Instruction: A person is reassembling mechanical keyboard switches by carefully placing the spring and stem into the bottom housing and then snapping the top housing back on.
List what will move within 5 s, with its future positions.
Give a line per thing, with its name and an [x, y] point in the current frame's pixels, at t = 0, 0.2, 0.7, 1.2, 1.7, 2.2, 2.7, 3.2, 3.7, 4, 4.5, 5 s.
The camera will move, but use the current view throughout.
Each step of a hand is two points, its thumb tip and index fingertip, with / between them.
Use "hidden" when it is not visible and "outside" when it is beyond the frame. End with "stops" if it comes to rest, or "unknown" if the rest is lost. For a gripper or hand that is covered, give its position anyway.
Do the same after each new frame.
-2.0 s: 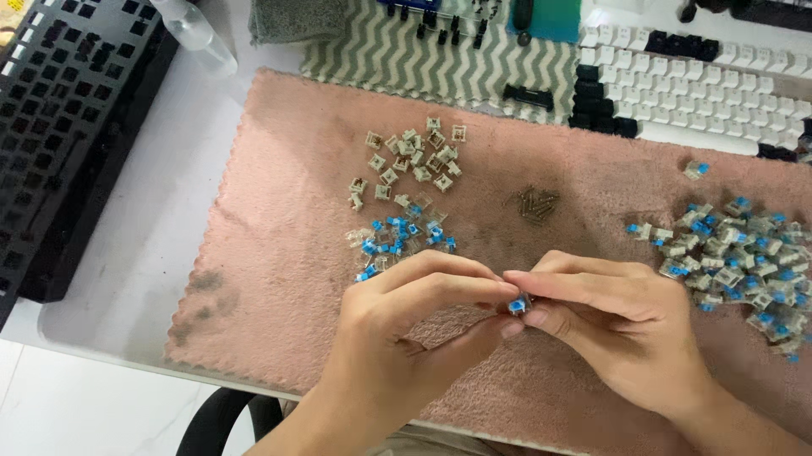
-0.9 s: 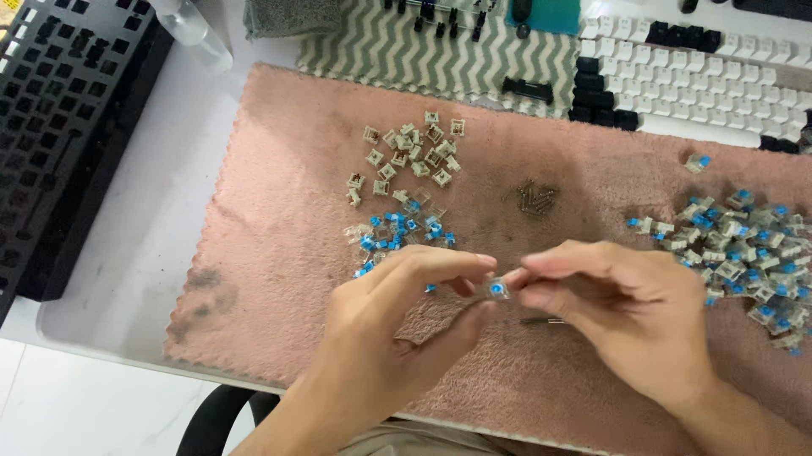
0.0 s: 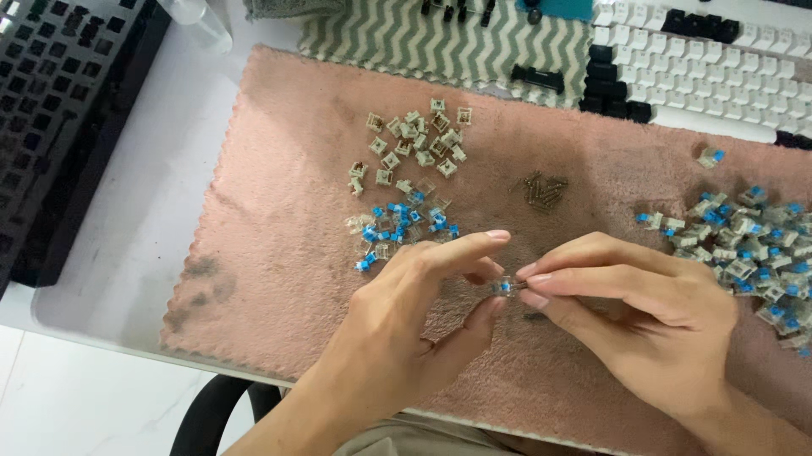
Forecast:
clear top housing with blue stem: [502, 288] [500, 287] [489, 277] [474, 285] [461, 277] [473, 272] [466, 277] [465, 280] [478, 277] [479, 277] [489, 281] [486, 288]
beige switch bottom housing: [447, 167] [447, 167] [447, 167] [436, 166] [523, 234] [545, 260] [518, 270] [511, 274] [514, 269] [513, 271] [505, 278] [502, 288]
small metal spring: [519, 284] [512, 286] hidden hidden hidden [485, 269] [478, 272] [478, 280] hidden hidden hidden hidden
left hand: [493, 303]/[498, 240] [494, 302]/[497, 244] [483, 290]/[459, 241] [467, 298]/[444, 274] [465, 295]/[431, 252] [473, 295]/[440, 247] [470, 297]/[438, 251] [470, 296]/[444, 256] [476, 298]/[469, 286] [480, 298]/[471, 280] [481, 297]/[476, 275] [482, 304]/[479, 272]
right hand: [531, 301]/[532, 290] [525, 306]/[520, 292] [550, 242]/[546, 227] [434, 183]/[441, 162] [546, 240]/[513, 214] [554, 284]/[534, 245] [527, 285]/[513, 261] [519, 293]/[508, 262] [521, 289]/[517, 259] [519, 285]/[511, 258] [522, 289]/[524, 270] [518, 296]/[512, 280]

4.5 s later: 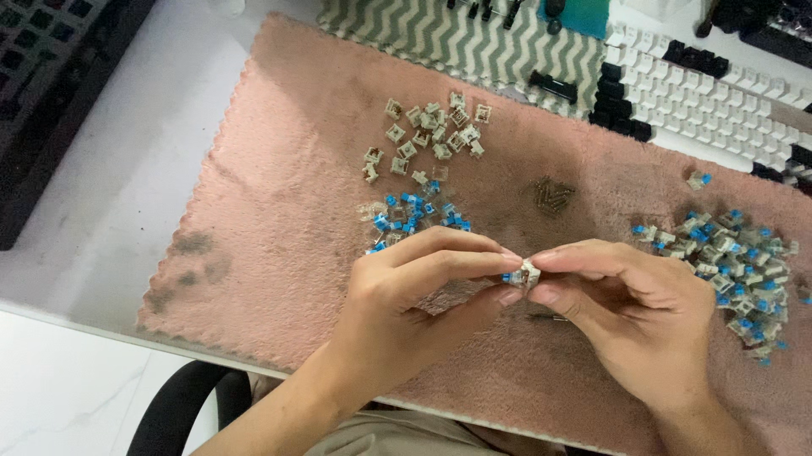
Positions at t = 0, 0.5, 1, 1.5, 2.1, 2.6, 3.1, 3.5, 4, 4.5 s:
clear top housing with blue stem: [514, 276] [512, 283] [511, 285] [508, 294] [504, 280] [524, 289] [520, 297] hidden hidden hidden
beige switch bottom housing: [530, 274] [532, 283] [534, 284] [528, 293] [522, 280] [541, 284] [537, 294] [543, 303] [540, 303] [656, 249]
left hand: [514, 290]/[515, 267] [512, 298]/[516, 265] [513, 302]/[514, 273] [500, 300]/[517, 287] [490, 282]/[508, 268] [509, 291]/[523, 265] [508, 289]/[529, 274] [519, 295]/[523, 288] [523, 305]/[520, 287] [516, 279]/[514, 264]
right hand: [538, 287]/[542, 269] [538, 293]/[533, 277] [532, 289]/[529, 279] [529, 303]/[524, 295] [525, 299]/[515, 280] [537, 301]/[545, 260] [536, 312]/[560, 265] [542, 321]/[582, 284] [540, 320]/[573, 292] [642, 264]/[663, 253]

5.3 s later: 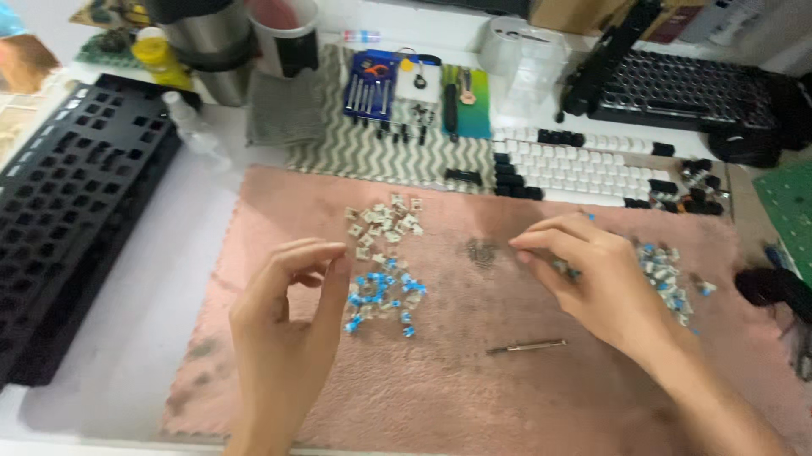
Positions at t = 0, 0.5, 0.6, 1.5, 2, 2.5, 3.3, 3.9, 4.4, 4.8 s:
beige switch bottom housing: [416, 229] [418, 226] [423, 240] [395, 265] [398, 274] [433, 305] [392, 272] [387, 269] [350, 252] [341, 246]
left hand: [338, 264]/[345, 255] [356, 271]/[361, 255] [376, 282]/[374, 256] [386, 279]/[395, 242] [401, 294]/[400, 268] [428, 324]/[437, 293] [385, 286]/[397, 261] [374, 277]/[378, 263] [339, 266]/[344, 242] [326, 263]/[330, 241]
right hand: [527, 258]/[514, 246] [428, 237]/[426, 230] [426, 248]/[426, 240] [491, 253]/[476, 236] [451, 254]/[448, 251] [440, 294]/[427, 292] [425, 294]/[422, 289] [409, 339]/[393, 332] [435, 305]/[421, 300] [385, 330]/[379, 317]

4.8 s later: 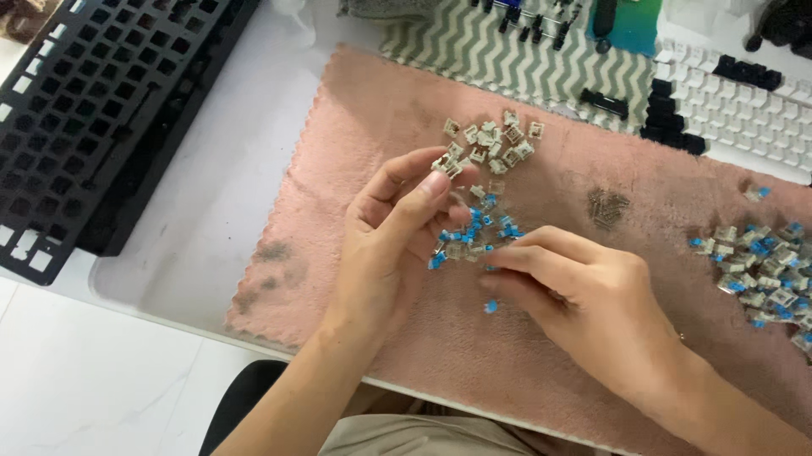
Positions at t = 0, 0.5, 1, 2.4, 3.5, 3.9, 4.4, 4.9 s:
blue switch stem: [491, 307] [491, 307] [491, 307] [600, 271] [581, 292] [570, 292] [555, 291] [540, 290]
clear switch top housing: hidden [478, 279] [543, 315] [535, 295] stops
right hand: [488, 281]/[484, 265] [469, 297]/[469, 276] [537, 330]/[542, 311] [605, 281]/[607, 272] [585, 311]/[580, 283] [600, 313]/[602, 294] [589, 300]/[575, 282] [565, 298]/[538, 273]

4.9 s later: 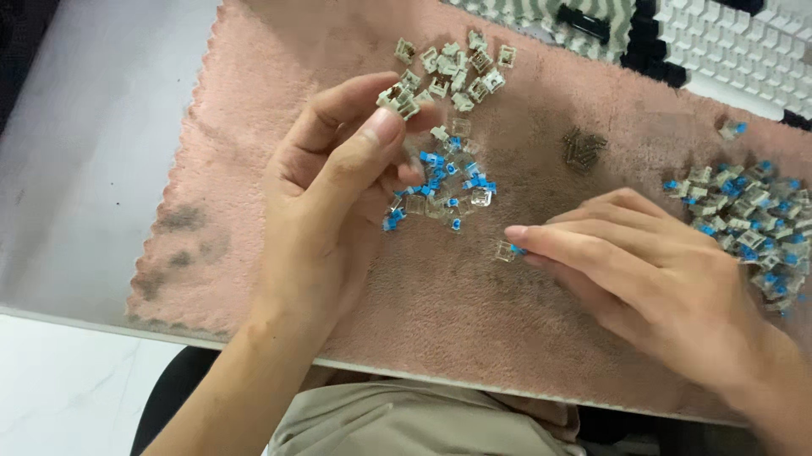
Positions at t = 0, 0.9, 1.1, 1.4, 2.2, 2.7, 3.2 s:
blue switch stem: [516, 250] hidden hidden hidden [497, 256] stops
right hand: [545, 257]/[514, 229] [539, 260]/[476, 227] [537, 259]/[473, 223] [523, 271]/[462, 242] [511, 269]/[509, 240] [512, 254]/[505, 248] [513, 255]/[505, 245]

